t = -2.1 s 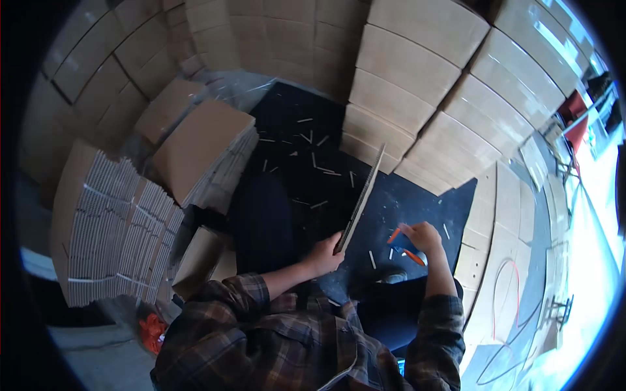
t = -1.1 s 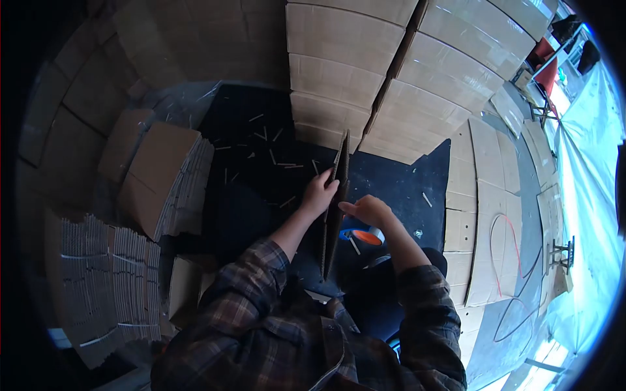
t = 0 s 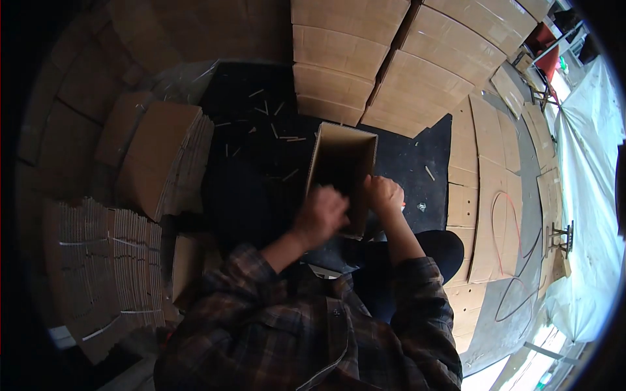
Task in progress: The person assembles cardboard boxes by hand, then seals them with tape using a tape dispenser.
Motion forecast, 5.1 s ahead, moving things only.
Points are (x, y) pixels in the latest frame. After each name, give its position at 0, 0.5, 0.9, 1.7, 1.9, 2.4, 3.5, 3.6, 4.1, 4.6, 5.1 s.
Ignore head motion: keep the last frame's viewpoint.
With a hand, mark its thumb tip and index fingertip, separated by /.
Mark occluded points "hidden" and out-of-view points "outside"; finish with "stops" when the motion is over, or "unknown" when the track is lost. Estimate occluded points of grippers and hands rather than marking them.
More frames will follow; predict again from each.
blue and orange tape dispenser: hidden hidden (399, 209) (398, 207) (368, 209) (367, 204) hidden hidden (367, 205) (393, 185) (379, 129)
left hand: (344, 218)/(344, 204) (345, 209)/(336, 215) (357, 164)/(352, 133) (375, 160)/(371, 158) (359, 161)/(362, 166) (337, 169)/(334, 164) (345, 181)/(337, 160) (353, 189)/(338, 163) (355, 204)/(334, 162) (356, 206)/(343, 164) (378, 214)/(373, 178)
right hand: (367, 176)/(375, 188) (368, 179)/(374, 189) (367, 177)/(372, 190) (362, 180)/(368, 191) (357, 185)/(372, 192) (357, 176)/(366, 188) (350, 179)/(364, 188) (351, 180)/(365, 188) (351, 180)/(361, 187) (395, 174)/(399, 178) (394, 115)/(379, 112)

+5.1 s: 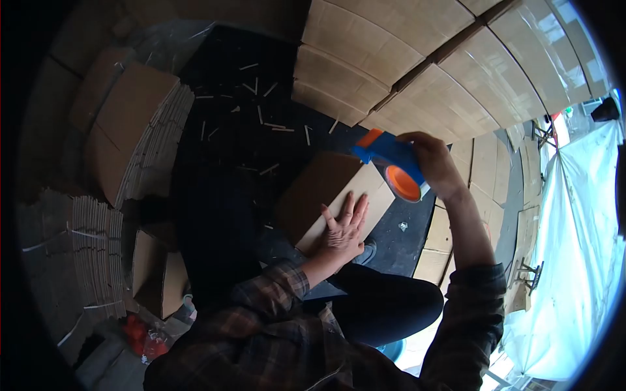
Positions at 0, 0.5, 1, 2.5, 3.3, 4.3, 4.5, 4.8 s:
blue and orange tape dispenser: (391, 161) (343, 162) (338, 171) (408, 231) (398, 227) (374, 214) (408, 221) (381, 249)
left hand: (361, 243)/(366, 204) (361, 239)/(366, 205) (358, 228)/(363, 202) (337, 225)/(335, 189) (337, 224)/(336, 190) (344, 223)/(337, 190) (340, 213)/(332, 185) (344, 207)/(356, 220)
right hand: (413, 149)/(397, 140) (327, 157)/(341, 143) (320, 162)/(330, 152) (413, 256)/(416, 226) (401, 249)/(404, 223) (370, 226)/(379, 214) (409, 233)/(425, 209) (386, 272)/(400, 243)

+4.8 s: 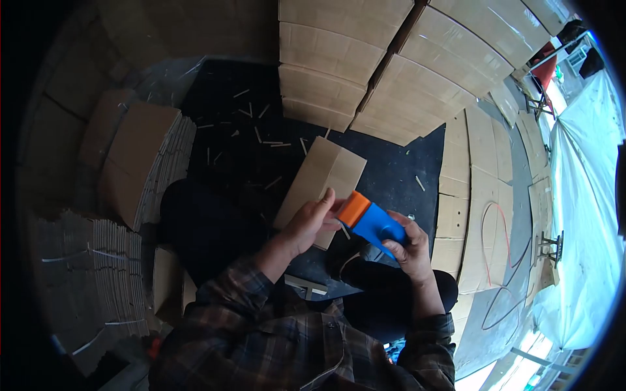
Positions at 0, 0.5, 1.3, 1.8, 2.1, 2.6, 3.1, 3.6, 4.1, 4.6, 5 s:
blue and orange tape dispenser: (373, 223) (350, 225) (337, 223) (335, 222) (336, 222) (338, 224) (383, 244) (363, 233) (341, 241) (364, 202) (367, 236)
left hand: (332, 189)/(348, 203) (322, 196)/(329, 203) (267, 183)/(270, 184) (284, 199)/(283, 199) (277, 186)/(288, 198) (308, 224)/(309, 181) (309, 227)/(310, 180) (309, 227)/(310, 181) (312, 224)/(291, 173) (306, 213)/(299, 197) (304, 207)/(297, 199)
right hand: (381, 243)/(391, 216) (360, 230)/(365, 232) (341, 218)/(350, 223) (338, 218)/(352, 225) (339, 217)/(352, 222) (344, 220)/(355, 226) (385, 243)/(395, 244) (360, 227)/(374, 231) (339, 224)/(341, 226) (365, 201)/(374, 203) (341, 226)/(341, 229)

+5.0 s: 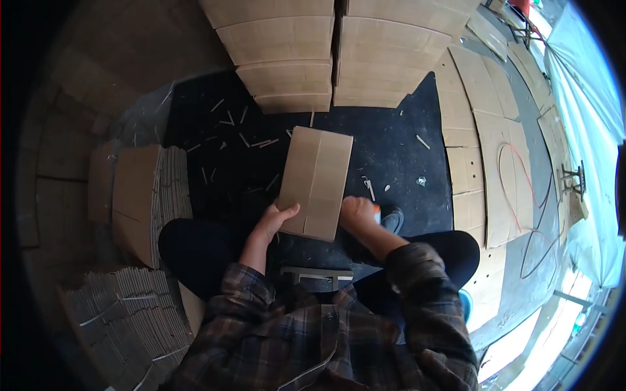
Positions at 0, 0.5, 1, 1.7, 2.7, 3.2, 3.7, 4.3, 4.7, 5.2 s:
brown cardboard box: (315, 183) (314, 183) (314, 183) (329, 179) (326, 173) stops
blue and orange tape dispenser: (375, 214) (387, 181) (400, 151) (392, 213) (352, 178) (331, 180) (326, 167) (330, 165) (342, 161) (353, 159)
left hand: (298, 204)/(294, 196) (282, 154)/(278, 149) (258, 175)/(256, 178) (285, 159)/(276, 155) (303, 169)/(325, 172) (298, 170)/(311, 174) (240, 165)/(244, 167) (240, 159)/(245, 160) (240, 154)/(245, 156) (230, 155)/(236, 157)
right hand: (346, 211)/(347, 214) (354, 174)/(361, 153) (370, 145)/(362, 127) (387, 205)/(385, 194) (359, 176)/(372, 175) (332, 175)/(350, 174) (322, 164)/(342, 160) (326, 154)/(344, 159) (338, 146)/(354, 154) (355, 144)/(364, 154)

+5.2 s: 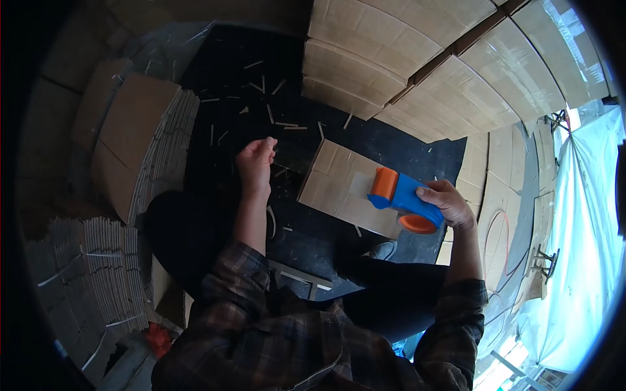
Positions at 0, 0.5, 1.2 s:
blue and orange tape dispenser: (404, 198) (432, 217) (460, 260)
left hand: (270, 136)/(275, 140) (281, 134)/(286, 139) (330, 158)/(322, 126)
right hand: (417, 188)/(413, 196) (449, 212)/(438, 214) (485, 259)/(466, 257)

